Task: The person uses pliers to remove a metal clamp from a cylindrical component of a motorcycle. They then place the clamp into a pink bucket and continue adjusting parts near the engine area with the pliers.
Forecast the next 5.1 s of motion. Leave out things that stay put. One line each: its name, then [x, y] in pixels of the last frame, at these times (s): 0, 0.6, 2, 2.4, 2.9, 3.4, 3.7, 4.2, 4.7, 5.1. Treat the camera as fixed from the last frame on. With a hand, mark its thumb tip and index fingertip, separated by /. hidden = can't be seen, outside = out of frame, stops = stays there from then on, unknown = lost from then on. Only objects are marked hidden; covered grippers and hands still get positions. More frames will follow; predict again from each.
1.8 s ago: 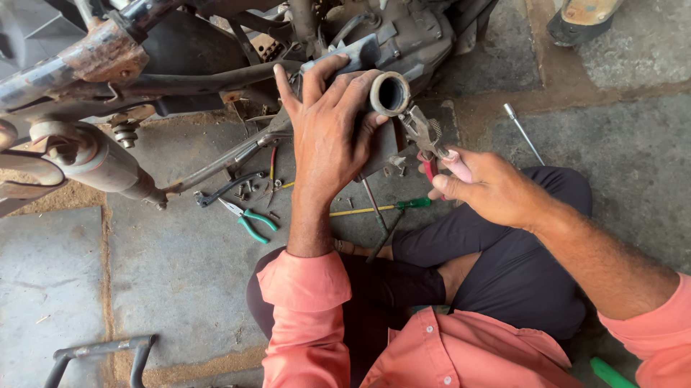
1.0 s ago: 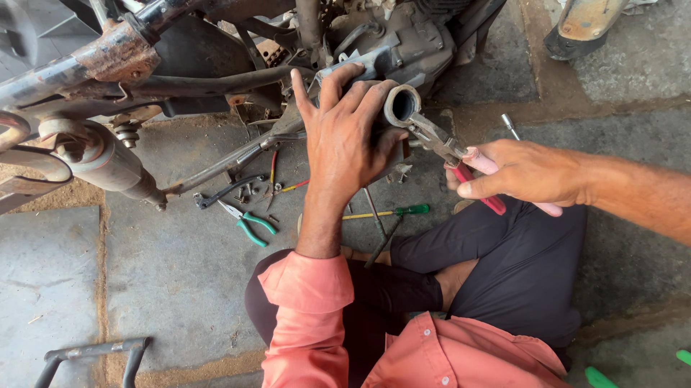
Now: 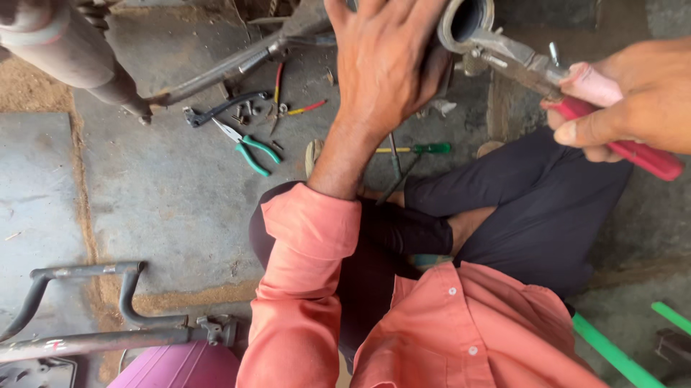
red and pink handled pliers: [561, 91] [506, 106] [563, 73] [518, 115] [499, 135] [475, 144] [479, 148] [506, 141] [502, 159] [526, 96]
grey air filter box with intake tube: [416, 27] [397, 9] [401, 14] [389, 12] [393, 15] [399, 14] [402, 15] [404, 16] stops
metal ring hose clamp: [470, 32] [454, 44] [458, 43] [462, 42] [459, 53] [473, 57] [482, 57] [469, 61] [457, 69] [453, 70]
left hand: [437, 46]/outside [428, 45]/outside [432, 39]/outside [443, 43]/outside [448, 66]/outside [450, 61]/outside [452, 51]/outside [442, 60]/[476, 11] [441, 74]/[460, 22] [441, 80]/[460, 24]
right hand: [561, 137]/[566, 126] [502, 142]/[501, 136] [562, 118]/[609, 113] [519, 149]/[504, 153] [498, 157]/[472, 158] [475, 162]/[446, 158] [483, 162]/[446, 154] [507, 170]/[492, 170] [514, 189]/[496, 186] [535, 133]/[521, 109]

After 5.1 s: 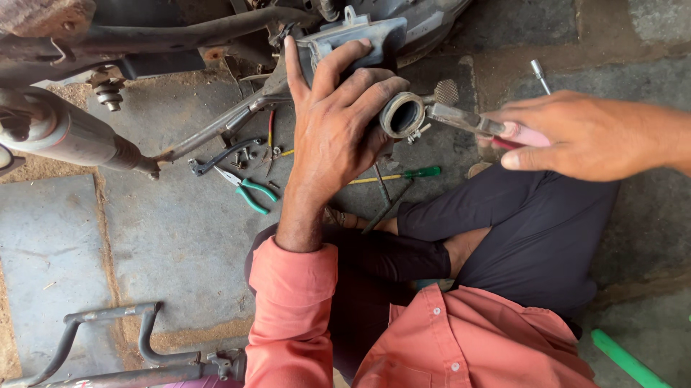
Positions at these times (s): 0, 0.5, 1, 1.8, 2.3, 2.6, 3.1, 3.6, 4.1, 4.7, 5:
red and pink handled pliers: [494, 130] [503, 104] [520, 92] [551, 92] [531, 77] [531, 73] [525, 70] [533, 76] [536, 101] [538, 68] [528, 64]
metal ring hose clamp: [407, 121] [410, 120] [426, 109] [462, 93] [451, 119] [450, 122] [444, 122] [443, 119] [442, 104] stops
left hand: [400, 129]/[405, 83] [400, 126]/[405, 81] [395, 118]/[406, 72] [429, 97]/[439, 61] [419, 112]/[434, 85] [423, 113]/[435, 85] [420, 112]/[433, 83] [415, 109]/[432, 79] [413, 96]/[419, 62] [413, 110]/[419, 65] [416, 103]/[421, 66]
right hand: [506, 166]/[494, 142] [524, 131]/[490, 97] [539, 120]/[544, 97] [567, 116]/[586, 89] [559, 93]/[539, 59] [558, 78]/[528, 45] [578, 62]/[538, 43] [544, 85]/[555, 42] [535, 112]/[576, 82] [563, 74]/[553, 34] [568, 65]/[545, 29]

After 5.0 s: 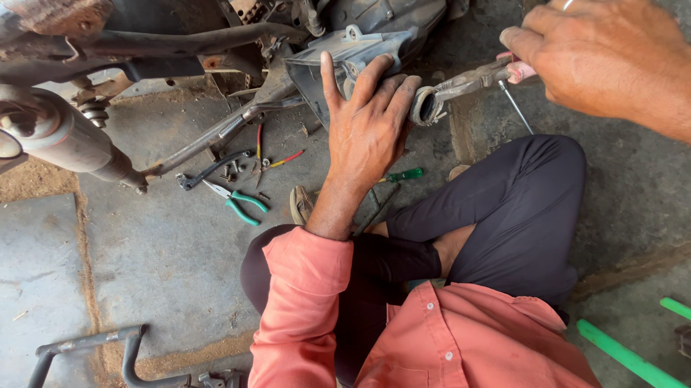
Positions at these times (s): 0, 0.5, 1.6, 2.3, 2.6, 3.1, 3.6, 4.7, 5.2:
red and pink handled pliers: [505, 69] [508, 72] [486, 108] [496, 99] [500, 103] [510, 105] [498, 121] [434, 140] [436, 111]
grey air filter box with intake tube: [351, 80] [347, 86] [350, 91] [356, 79] [359, 80] [357, 80] [357, 78] [339, 80] [333, 68]
metal ring hose clamp: [429, 108] [430, 107] [418, 113] [423, 105] [429, 102] [439, 92] [432, 98] [380, 98] [362, 81]
left hand: [410, 107]/[413, 72] [410, 106]/[413, 74] [408, 113]/[416, 87] [406, 106]/[416, 72] [413, 98]/[418, 70] [418, 94]/[423, 60] [415, 98]/[423, 67] [380, 97]/[372, 59] [357, 91]/[340, 44]
right hand: [539, 68]/[517, 39] [534, 76]/[539, 52] [497, 118]/[508, 101] [505, 107]/[500, 93] [516, 111]/[522, 99] [523, 121]/[546, 103] [504, 137]/[507, 116] [434, 162]/[429, 132] [432, 140]/[427, 132]

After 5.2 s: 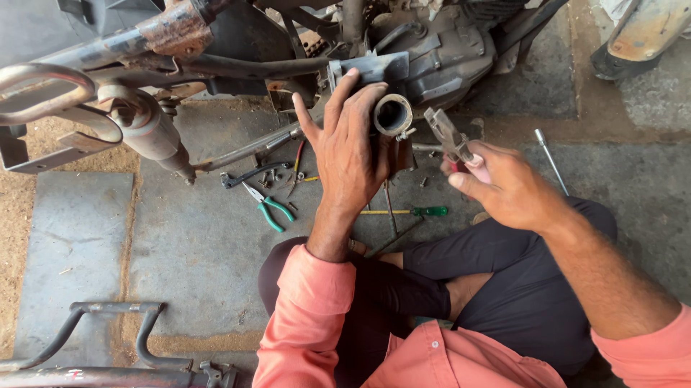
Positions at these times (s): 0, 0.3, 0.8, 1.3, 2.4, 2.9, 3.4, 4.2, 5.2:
red and pink handled pliers: [462, 156] [475, 160] [471, 154] [423, 188] [468, 185] [484, 215] [482, 218] [477, 222] [466, 238]
grey air filter box with intake tube: [373, 108] [377, 102] [381, 108] [374, 107] [382, 114] [398, 115] [399, 116] [393, 123] [385, 128]
metal ring hose clamp: [396, 122] [400, 116] [407, 122] [390, 128] [399, 131] [455, 147] [459, 159] [460, 169] [470, 174]
left hand: [390, 129]/[381, 90] [393, 121]/[376, 91] [391, 132]/[379, 90] [388, 132]/[378, 90] [400, 134]/[388, 102] [427, 157]/[437, 121] [429, 165]/[441, 135] [430, 159]/[443, 138] [447, 145]/[444, 143]
right hand: [454, 182]/[450, 174] [469, 171]/[446, 153] [448, 184]/[452, 157] [422, 215]/[420, 191] [465, 211]/[455, 207] [499, 241]/[459, 225] [493, 237]/[456, 226] [480, 230]/[463, 242] [459, 249]/[451, 256]

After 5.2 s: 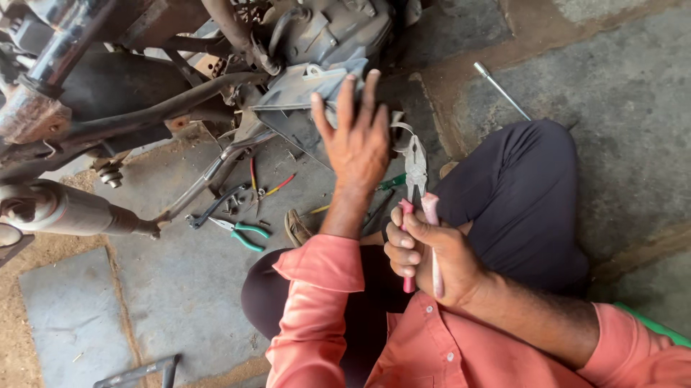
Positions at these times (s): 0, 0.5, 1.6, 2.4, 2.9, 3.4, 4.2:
red and pink handled pliers: [418, 202] [466, 179] [243, 351] outside [227, 338] [423, 227] [446, 218]
grey air filter box with intake tube: [316, 113] [318, 107] [322, 123] [316, 155] hidden hidden [286, 164]
metal ring hose clamp: [401, 137] [446, 120] [280, 284] [254, 372] [240, 245] stops
left hand: [382, 111]/[380, 110] [349, 113]/[328, 102] [428, 161]/[426, 141] [419, 189]/[411, 168] unknown
right hand: [413, 215]/[409, 223] [459, 195]/[455, 195] [267, 365]/[224, 342] [211, 386]/[171, 374] [232, 345]/[185, 329] [397, 230]/[376, 195] [435, 243]/[428, 227]

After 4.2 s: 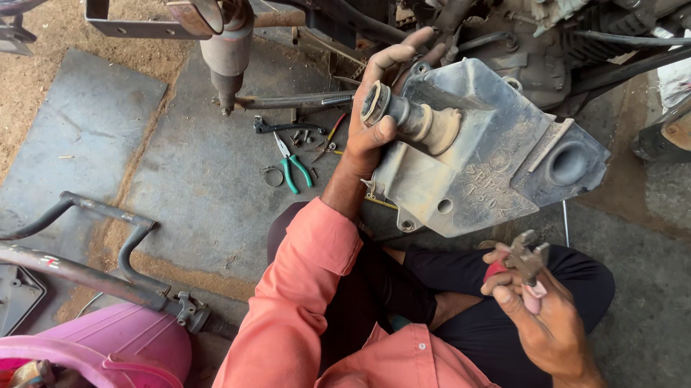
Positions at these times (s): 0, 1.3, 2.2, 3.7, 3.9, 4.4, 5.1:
red and pink handled pliers: [520, 275] [450, 250] [481, 217] [470, 204] [470, 203] [469, 233] [459, 205]
grey air filter box with intake tube: [480, 145] [453, 135] [473, 137] [461, 128] [466, 127] [474, 123] [467, 118]
left hand: [386, 126]/[411, 58] [460, 106]/[437, 96] [477, 134]/[462, 89] [481, 143]/[459, 142] [483, 143]/[463, 142] [480, 127]/[459, 125] [461, 119]/[446, 118]
right hand: [497, 288]/[494, 272] [448, 274]/[421, 250] [485, 234]/[452, 215] [465, 219]/[440, 218] [462, 221]/[440, 220] [464, 250]/[438, 240] [447, 224]/[431, 224]

